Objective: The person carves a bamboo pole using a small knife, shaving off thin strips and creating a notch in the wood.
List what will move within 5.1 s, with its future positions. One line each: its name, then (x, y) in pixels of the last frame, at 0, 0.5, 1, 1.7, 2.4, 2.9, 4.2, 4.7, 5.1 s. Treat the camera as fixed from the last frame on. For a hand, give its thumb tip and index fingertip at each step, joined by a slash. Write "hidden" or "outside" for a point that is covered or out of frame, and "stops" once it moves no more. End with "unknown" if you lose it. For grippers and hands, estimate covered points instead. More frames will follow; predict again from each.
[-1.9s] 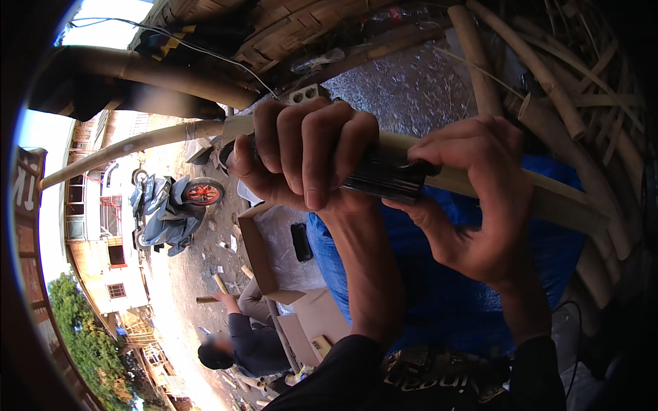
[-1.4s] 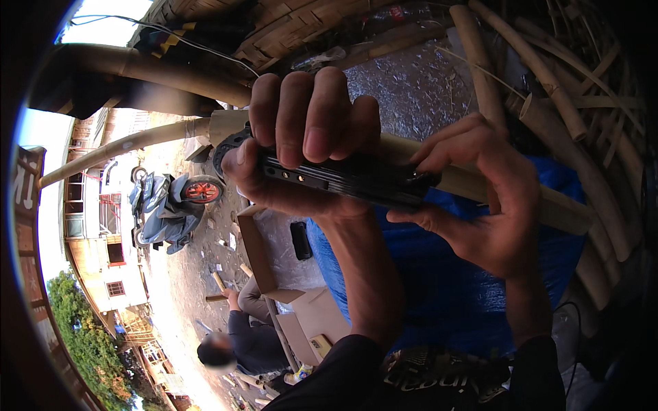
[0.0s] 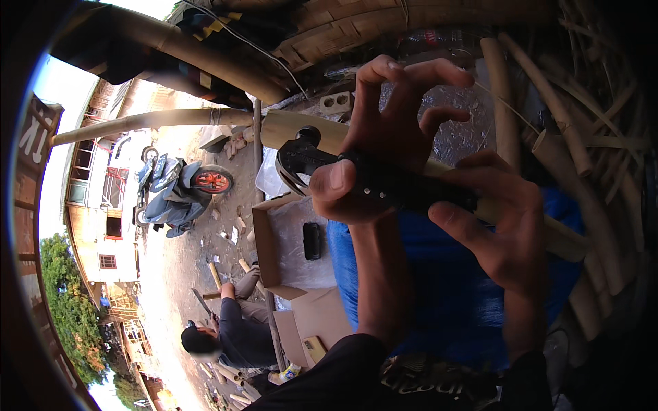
black multi-tool knife: (375, 183) (413, 179) (407, 213) (394, 327) (386, 343) (398, 332) (437, 320) (467, 292) (458, 278)
split bamboo half-pole: (434, 171) (464, 191) (466, 206) (482, 255) (464, 264) (481, 259) (444, 228) (430, 209) (414, 215)
flat black metal strip: hidden hidden hidden hidden hidden hidden (408, 307) (480, 293) (489, 285)
left hand: (326, 197)/(397, 50) (460, 196)/(441, 73) (454, 148)/(437, 100) (387, 356)/(359, 311) (386, 366)/(373, 337) (392, 354)/(383, 326) (459, 334)/(455, 311) (478, 299)/(471, 296) (473, 292)/(468, 298)
right hand: (436, 221)/(445, 184) (432, 187)/(434, 158) (431, 215)/(426, 184) (415, 340)/(405, 312) (404, 355)/(400, 333) (400, 343)/(402, 321) (419, 313)/(428, 303) (470, 286)/(489, 285) (505, 285)/(517, 279)

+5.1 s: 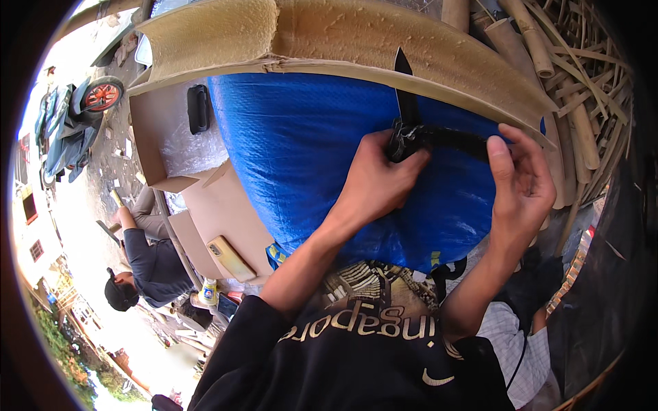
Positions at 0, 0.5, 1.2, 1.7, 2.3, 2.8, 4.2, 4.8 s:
split bamboo half-pole: (344, 43) (352, 52) (359, 47) (364, 44) (352, 51) (355, 52) (340, 53) (335, 62)
flat black metal strip: (458, 140) (457, 171) (416, 192) (378, 172) (423, 201) (456, 154) (464, 150) (435, 142)
left hand: (428, 150)/(420, 160) (426, 155)/(419, 152) (419, 149)/(409, 157) (427, 151)/(415, 148) (440, 169)/(412, 171) (416, 181)/(400, 177) (422, 156)/(409, 160) (417, 162)/(407, 166)
right hand: (484, 141)/(495, 138) (433, 156)/(467, 179) (385, 195)/(420, 188) (339, 184)/(396, 185) (409, 235)/(422, 193) (468, 160)/(464, 149) (438, 135)/(452, 119) (458, 138)/(438, 160)

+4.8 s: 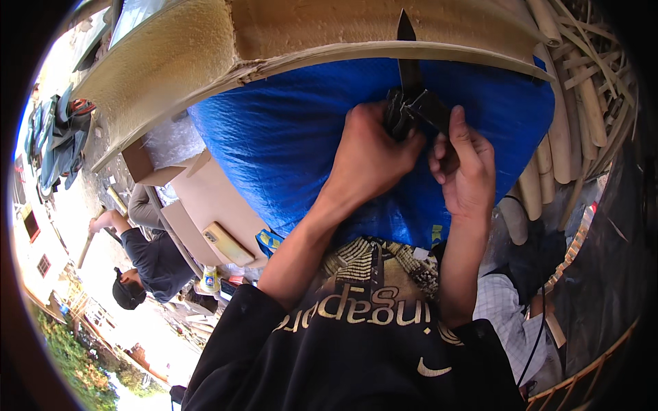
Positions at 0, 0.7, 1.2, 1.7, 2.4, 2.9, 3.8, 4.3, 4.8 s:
black multi-tool knife: (403, 106) (410, 107) (414, 104) (407, 103) (406, 106) (417, 113) (408, 105) (404, 102) (407, 93)
split bamboo half-pole: (314, 28) (324, 23) (319, 23) (328, 23) (338, 20) (334, 31) (311, 34) (314, 33) (318, 24)
flat black metal strip: (434, 111) (435, 126) (437, 113) (439, 100) (455, 141) (466, 125) (455, 107) (460, 81) (450, 88)
left hand: (415, 133)/(403, 138) (426, 133)/(413, 126) (425, 129)/(409, 128) (416, 135)/(400, 136) (420, 133)/(406, 133) (421, 136)/(410, 129) (417, 125)/(404, 136) stops
right hand: (460, 107)/(438, 131) (406, 131)/(433, 121) (427, 123)/(439, 119) (453, 110)/(468, 135) (444, 118)/(442, 160) (448, 121)/(471, 151) (539, 31)/(501, 61) outside/(465, 11) (287, 189)/(317, 148)

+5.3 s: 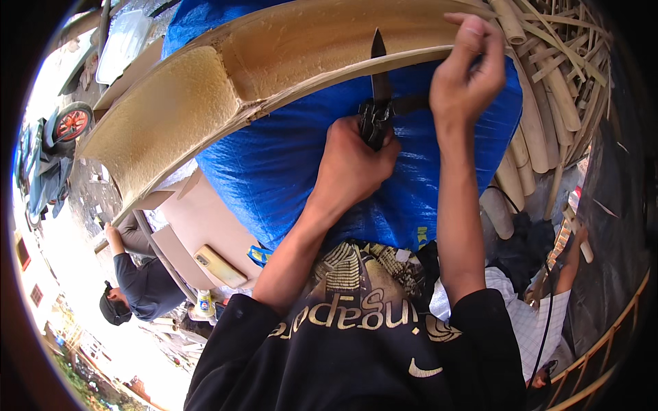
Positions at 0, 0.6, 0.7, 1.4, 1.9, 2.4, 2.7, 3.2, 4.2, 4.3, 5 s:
black multi-tool knife: (376, 115) (357, 76) (372, 114) (370, 116) (363, 120) (366, 115) (371, 122) (364, 119) (367, 120) (369, 119) (368, 107)
split bamboo half-pole: (293, 53) (295, 46) (306, 51) (298, 49) (296, 58) (294, 54) (299, 57) (292, 59) (297, 54) (295, 56) (283, 50)
flat black metal strip: (413, 104) (379, 130) (372, 136) (428, 121) (443, 109) (434, 108) (430, 107) (434, 99) (408, 96) (408, 94) (360, 171)
left hand: (391, 140)/(379, 149) (380, 134)/(372, 146) (384, 133)/(376, 145) (393, 140)/(379, 148) (392, 140)/(376, 151) (389, 137)/(374, 136) (394, 145)/(376, 156) (392, 142)/(374, 151) (393, 142)/(375, 155) (391, 140)/(374, 154) (396, 131)/(376, 142)
right hand: (470, 26)/(463, 22) (249, 213)/(246, 176) (227, 215)/(214, 201) (445, 89)/(463, 77) (502, 93)/(486, 73) (255, 212)/(278, 201) (497, 42)/(488, 52) (577, 108)/(533, 111) (475, 36)/(459, 46) (466, 32)/(454, 43) (354, 187)/(357, 158)

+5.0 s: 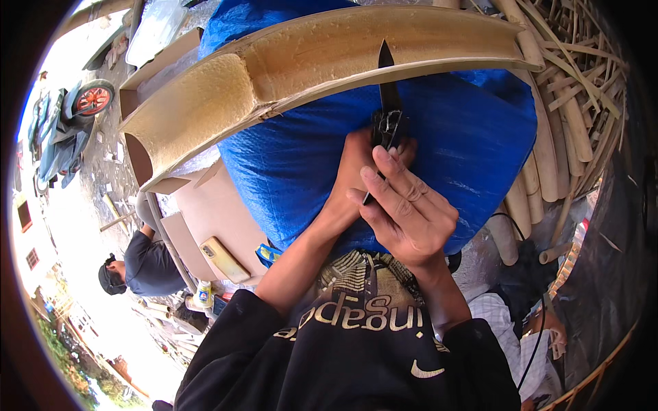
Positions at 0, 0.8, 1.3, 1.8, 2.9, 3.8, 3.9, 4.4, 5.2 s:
black multi-tool knife: (389, 121) (385, 131) (396, 143) (396, 143) (403, 141) (404, 139) (406, 139) stops
split bamboo half-pole: (314, 58) (326, 51) (348, 53) (349, 54) (339, 59) (344, 55) stops
flat black metal strip: (376, 180) (431, 128) (430, 138) (447, 146) (450, 131) (453, 147) (449, 151) (451, 162) (460, 169)
left hand: (413, 146)/(393, 155) (412, 151)/(393, 167) (426, 172)/(404, 176) (428, 168)/(406, 176) (432, 163)/(405, 174) (429, 163)/(409, 172) (429, 164)/(409, 172) (430, 164)/(409, 173) (424, 170)/(411, 173)
right hand: (368, 194)/(374, 167) (463, 115)/(443, 112) (456, 119)/(434, 116) (487, 143)/(462, 132) (484, 118)/(465, 124) (448, 152)/(463, 133) (452, 152)/(460, 140) (455, 163)/(457, 173) (436, 177)/(459, 133)

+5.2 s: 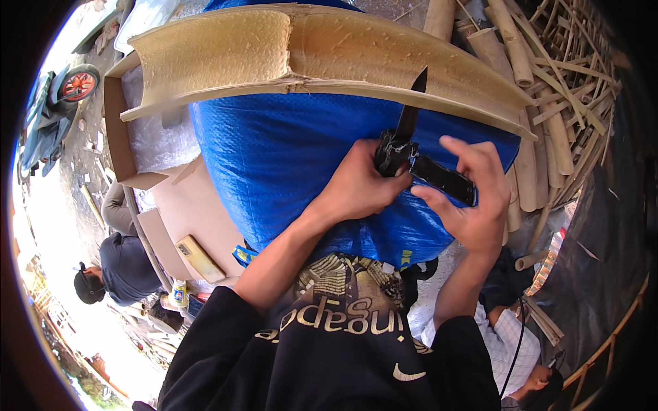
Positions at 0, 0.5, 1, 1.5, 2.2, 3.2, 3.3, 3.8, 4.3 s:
black multi-tool knife: (396, 147) (397, 148) (398, 147) (397, 146) (399, 148) (396, 150) (397, 152) (405, 148) (406, 156)
split bamboo half-pole: (339, 53) (337, 52) (337, 51) (337, 51) (337, 54) (341, 56) (345, 57) (353, 72) (355, 76)
flat black metal strip: (444, 180) (441, 174) (444, 163) (441, 168) (443, 170) (514, 152) (556, 159) hidden hidden
left hand: (406, 178)/(394, 181) (410, 178)/(396, 183) (411, 178)/(398, 180) (411, 177)/(396, 182) (413, 177)/(399, 182) (417, 174)/(392, 182) (419, 176)/(392, 180) (424, 153)/(398, 181) (421, 167)/(401, 188)
right hand: (419, 186)/(446, 145) (427, 177)/(446, 168) (428, 165)/(447, 145) (430, 171)/(438, 156) (422, 175)/(438, 150) (527, 164)/(498, 143) (559, 173)/(542, 135) unknown

